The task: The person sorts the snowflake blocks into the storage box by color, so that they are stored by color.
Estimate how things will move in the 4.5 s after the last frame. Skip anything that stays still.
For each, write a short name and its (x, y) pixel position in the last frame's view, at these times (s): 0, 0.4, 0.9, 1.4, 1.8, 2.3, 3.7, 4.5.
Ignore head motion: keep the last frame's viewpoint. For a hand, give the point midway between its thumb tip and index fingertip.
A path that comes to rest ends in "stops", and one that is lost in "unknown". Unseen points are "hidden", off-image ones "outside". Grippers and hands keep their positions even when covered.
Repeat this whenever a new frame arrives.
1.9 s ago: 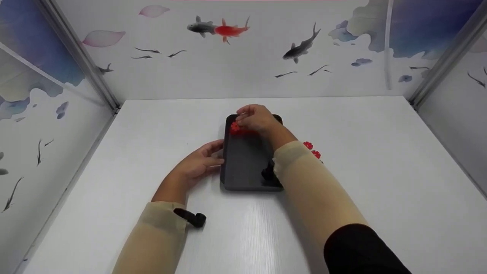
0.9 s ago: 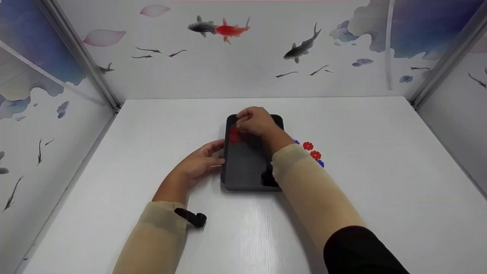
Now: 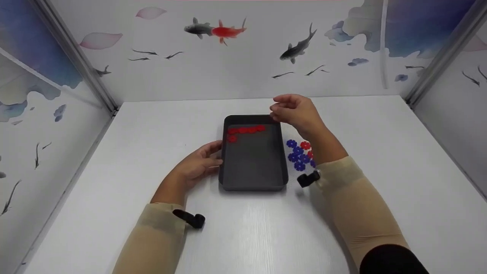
red snowflake block: (305, 145) (305, 145) (305, 145) (305, 145) (305, 145) (305, 144) (272, 132) (241, 127)
right hand: (276, 106) (304, 112) (309, 125) (308, 139) (307, 143) (305, 143) (277, 126) (245, 120)

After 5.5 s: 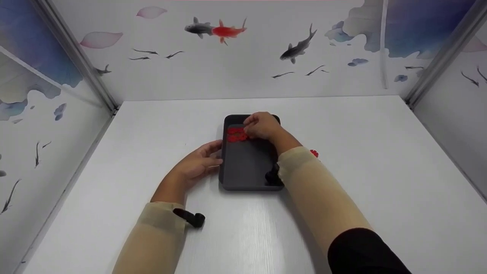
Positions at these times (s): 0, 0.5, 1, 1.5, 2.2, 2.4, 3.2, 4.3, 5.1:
red snowflake block: (314, 153) (314, 153) (314, 153) (314, 153) (314, 153) (314, 153) (312, 154) (309, 145) (267, 131)
right hand: (249, 130) (248, 125) (254, 111) (290, 117) (314, 139) (314, 143) (315, 153) (311, 141) (273, 127)

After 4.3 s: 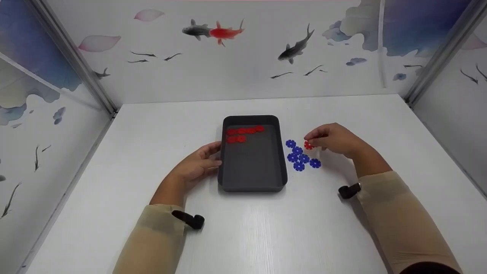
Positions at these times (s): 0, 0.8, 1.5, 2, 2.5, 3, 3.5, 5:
red snowflake block: (308, 145) (266, 132) (251, 126) (251, 134) (251, 138) stops
right hand: (310, 142) (271, 128) (255, 121) (254, 128) (254, 129) (255, 118) (279, 120) (315, 153)

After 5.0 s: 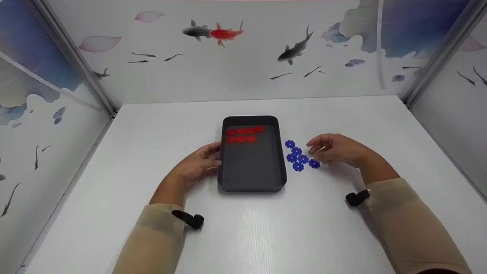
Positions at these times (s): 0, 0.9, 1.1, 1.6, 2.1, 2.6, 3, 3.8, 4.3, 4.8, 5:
blue snowflake block: (314, 163) (313, 163) (314, 164) (315, 164) (313, 158) (271, 141) (245, 131) (231, 142) (229, 151) stops
right hand: (314, 153) (317, 162) (317, 163) (318, 165) (314, 161) (275, 139) (248, 129) (235, 139) (236, 146) (235, 130) (243, 121)

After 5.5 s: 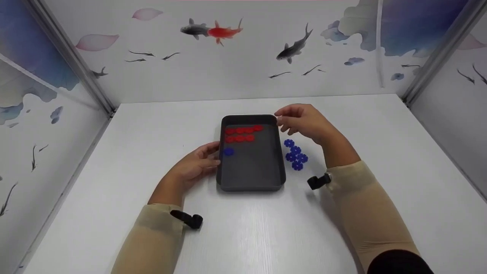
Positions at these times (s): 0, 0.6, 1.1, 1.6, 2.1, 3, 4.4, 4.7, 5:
blue snowflake block: (289, 143) (289, 143) (289, 143) (288, 142) (289, 142) (286, 130) (240, 136) (237, 135) (236, 142)
right hand: (280, 119) (291, 130) (291, 140) (292, 141) (291, 142) (290, 124) (244, 131) (241, 129) (240, 135)

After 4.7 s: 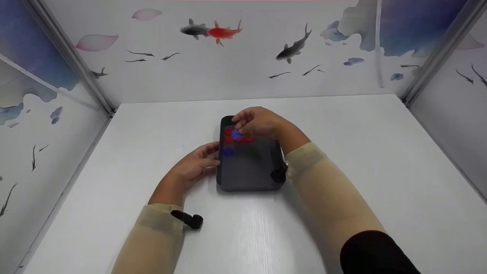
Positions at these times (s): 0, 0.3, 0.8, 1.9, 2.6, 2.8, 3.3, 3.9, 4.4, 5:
blue snowflake block: (237, 135) (235, 142) (238, 150) stops
blue snowflake block: (295, 150) (295, 150) (295, 150) (295, 150) (295, 150) (295, 150) (294, 149) (296, 148) (292, 140) (259, 132)
right hand: (241, 129) (240, 135) (242, 141) (281, 129) (297, 139) (297, 144) (296, 149) (298, 145) (296, 136) (263, 128)

